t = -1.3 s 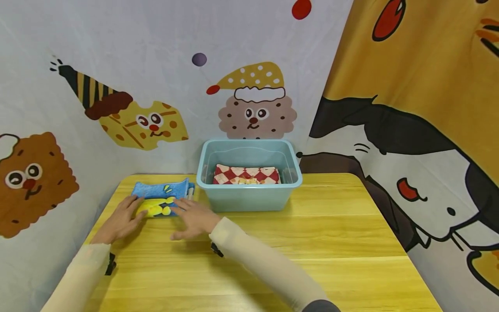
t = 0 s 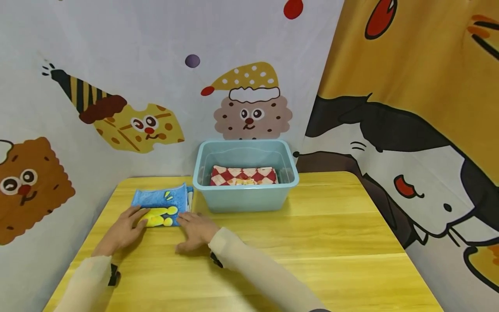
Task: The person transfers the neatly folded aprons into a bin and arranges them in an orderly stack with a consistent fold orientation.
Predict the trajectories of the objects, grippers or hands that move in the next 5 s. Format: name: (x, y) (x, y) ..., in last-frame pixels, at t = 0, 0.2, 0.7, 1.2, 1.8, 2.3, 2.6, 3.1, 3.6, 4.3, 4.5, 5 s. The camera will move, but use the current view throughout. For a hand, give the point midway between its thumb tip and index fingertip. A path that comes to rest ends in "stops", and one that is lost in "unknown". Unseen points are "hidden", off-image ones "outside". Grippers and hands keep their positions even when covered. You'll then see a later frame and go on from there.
folded blue apron with yellow crown: (161, 207) (162, 210) (165, 216) (167, 221) (174, 230) (178, 236) (182, 239) (194, 243) (209, 245) (232, 243) (238, 242) (247, 242)
left hand: (149, 216) (150, 219) (153, 226) (157, 232) (163, 241) (168, 248) (172, 253) (184, 257) (199, 257) (223, 254) (229, 253) (236, 250)

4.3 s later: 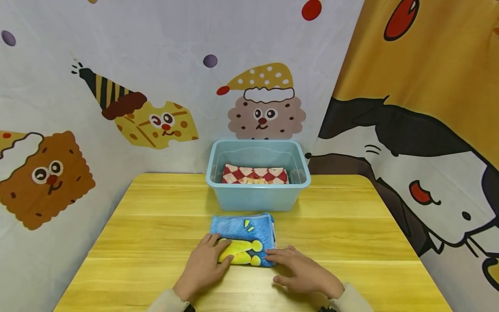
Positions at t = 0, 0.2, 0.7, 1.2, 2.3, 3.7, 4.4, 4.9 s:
folded blue apron with yellow crown: (242, 240) (249, 240) (257, 240) (256, 238) (254, 235) (255, 231) (256, 226) (256, 213)
left hand: (233, 250) (239, 249) (246, 247) (235, 236) (227, 230) (227, 224) (223, 221) (223, 210)
right hand: (270, 271) (275, 268) (282, 264) (283, 239) (282, 240) (280, 231) (284, 223) (289, 205)

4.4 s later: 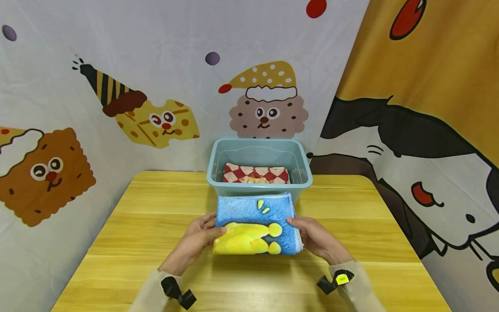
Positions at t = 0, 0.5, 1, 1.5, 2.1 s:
folded blue apron with yellow crown: (257, 225) (257, 213) (257, 203) (257, 185) (255, 165)
left hand: (224, 221) (224, 209) (223, 198) (223, 180) (225, 160)
right hand: (285, 223) (290, 205) (292, 196) (292, 178) (290, 162)

